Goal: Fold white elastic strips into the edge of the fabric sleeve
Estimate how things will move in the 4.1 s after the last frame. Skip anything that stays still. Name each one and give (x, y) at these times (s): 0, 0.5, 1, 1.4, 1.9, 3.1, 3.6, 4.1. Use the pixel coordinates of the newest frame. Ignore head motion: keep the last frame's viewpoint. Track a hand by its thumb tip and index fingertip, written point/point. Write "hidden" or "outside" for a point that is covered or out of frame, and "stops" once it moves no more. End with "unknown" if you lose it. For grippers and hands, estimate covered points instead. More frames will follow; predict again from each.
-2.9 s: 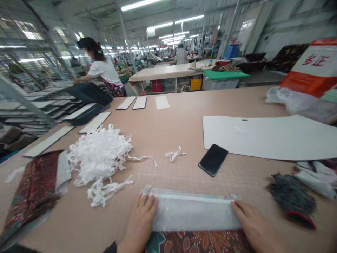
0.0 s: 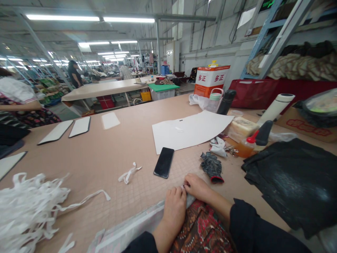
patterned fabric sleeve with grey lining: (183, 225) (184, 225) (180, 224) (178, 227) (168, 231) (154, 243) (137, 250) outside
white elastic strip: (148, 216) (149, 217) (146, 216) (144, 218) (121, 232) (102, 248) hidden hidden
left hand: (182, 198)/(185, 191) (182, 198)/(185, 190) (179, 195)/(181, 193) (178, 202)/(181, 198) (153, 216)/(156, 216) (140, 227)/(140, 233) (71, 231)/(82, 226) (117, 244)/(117, 246)
right hand: (188, 185)/(186, 187) (187, 184)/(185, 184) (189, 189)/(182, 191) (187, 197)/(181, 197) (186, 200)/(181, 200) (169, 217)/(163, 218) unknown

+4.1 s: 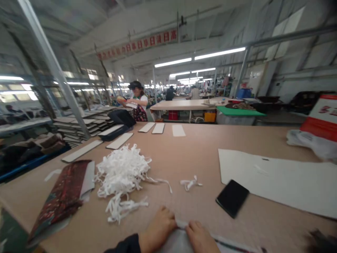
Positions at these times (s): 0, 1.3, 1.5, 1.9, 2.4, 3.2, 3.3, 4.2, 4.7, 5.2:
patterned fabric sleeve with grey lining: (178, 242) outside outside outside outside outside outside outside outside outside
left hand: (178, 229)/(177, 230) (160, 233)/(166, 226) (160, 233)/(165, 227) (160, 232)/(165, 227) (159, 231)/(166, 229) outside/(215, 248) outside/(214, 247) outside/(216, 252) outside/(214, 252) outside/(213, 251)
right hand: (192, 241)/(185, 240) (174, 238)/(168, 230) (171, 237)/(165, 228) (170, 233)/(164, 226) (185, 245)/(182, 235) (221, 241)/(219, 246) (219, 240)/(217, 245) (212, 236)/(211, 239) (216, 238)/(213, 238) (213, 248)/(211, 246)

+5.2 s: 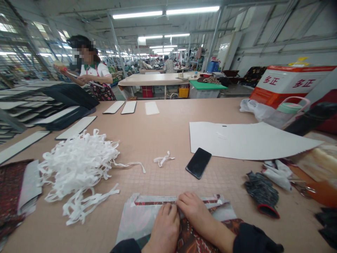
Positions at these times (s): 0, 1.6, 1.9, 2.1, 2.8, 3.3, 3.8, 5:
patterned fabric sleeve with grey lining: (182, 225) (173, 238) (174, 230) (163, 232) (160, 232) (159, 234) (159, 233) (171, 233)
right hand: (180, 209)/(178, 209) (170, 221)/(168, 221) (145, 204)/(141, 205) (145, 207)/(141, 208) (139, 202)/(132, 206) (135, 200)/(133, 204) (137, 196)/(133, 198) (200, 210)/(194, 209)

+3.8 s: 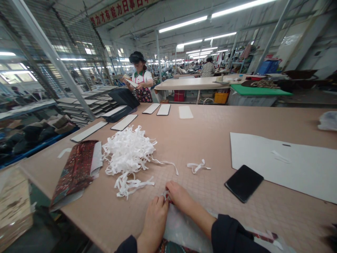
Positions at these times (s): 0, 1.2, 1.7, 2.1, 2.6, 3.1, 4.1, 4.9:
patterned fabric sleeve with grey lining: (192, 238) (206, 243) outside hidden hidden hidden hidden hidden
patterned fabric sleeve with grey lining: hidden hidden (220, 230) (209, 235) (219, 240) stops
white elastic strip: (198, 167) (198, 167) (198, 167) (198, 167) (198, 167) (198, 167) (187, 165) (198, 205)
left hand: (163, 208)/(168, 200) (165, 202)/(172, 199) (191, 234)/(192, 239) unknown
right hand: (171, 191)/(167, 192) (245, 236)/(236, 232) outside (223, 220)/(218, 219) outside/(236, 231) (212, 216)/(202, 210) (194, 178)/(193, 181) (228, 217)/(232, 234)

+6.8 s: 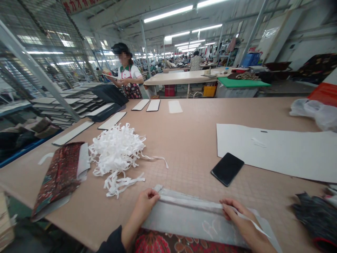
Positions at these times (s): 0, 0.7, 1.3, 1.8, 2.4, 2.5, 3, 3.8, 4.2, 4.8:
white elastic strip: (197, 204) (195, 200) (195, 200) (200, 201) (201, 200) (202, 201) (192, 197) (197, 198) (196, 197) (202, 204)
left hand: (161, 196)/(158, 199) (156, 195)/(158, 193) (155, 194)/(157, 197) (155, 203)/(166, 193) (190, 209)/(197, 200) (195, 211)/(200, 202) (197, 208)/(209, 203) (213, 212)/(222, 205) (214, 213)/(221, 204) (157, 209)/(165, 200)
right hand: (222, 204)/(221, 203) (218, 206)/(216, 208) (220, 203)/(217, 205) (220, 205)/(218, 209) (221, 207)/(218, 208) (225, 207)/(222, 208) (241, 209)/(236, 208) (259, 213)/(252, 210) (259, 212)/(251, 207) (265, 238)/(244, 216)

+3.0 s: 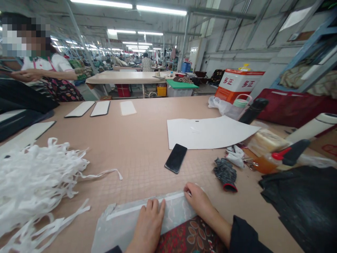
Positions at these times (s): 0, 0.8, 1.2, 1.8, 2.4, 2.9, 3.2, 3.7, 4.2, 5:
patterned fabric sleeve with grey lining: (166, 226) (166, 226) (166, 226) (164, 228) (173, 216) (181, 213) (183, 214) (185, 214) (186, 216) (182, 214)
white elastic strip: (147, 204) (152, 203) (151, 202) (159, 206) (144, 204) (152, 201) (151, 201) stops
left hand: (154, 214)/(164, 201) (168, 208)/(175, 197) (169, 208)/(174, 197) (107, 244)/(119, 224) (169, 194)/(170, 197) (193, 191)/(192, 189) (192, 189)/(193, 190) (190, 193)/(194, 188) (191, 193)/(194, 187) (188, 190)/(190, 189)
right hand: (188, 193)/(185, 194) (199, 189)/(195, 189) (199, 188)/(194, 187) (205, 206)/(191, 196) (202, 193)/(201, 195) (199, 188)/(195, 182) (198, 186)/(194, 179) (196, 183)/(197, 186) (197, 184)/(195, 184) (198, 188)/(191, 187)

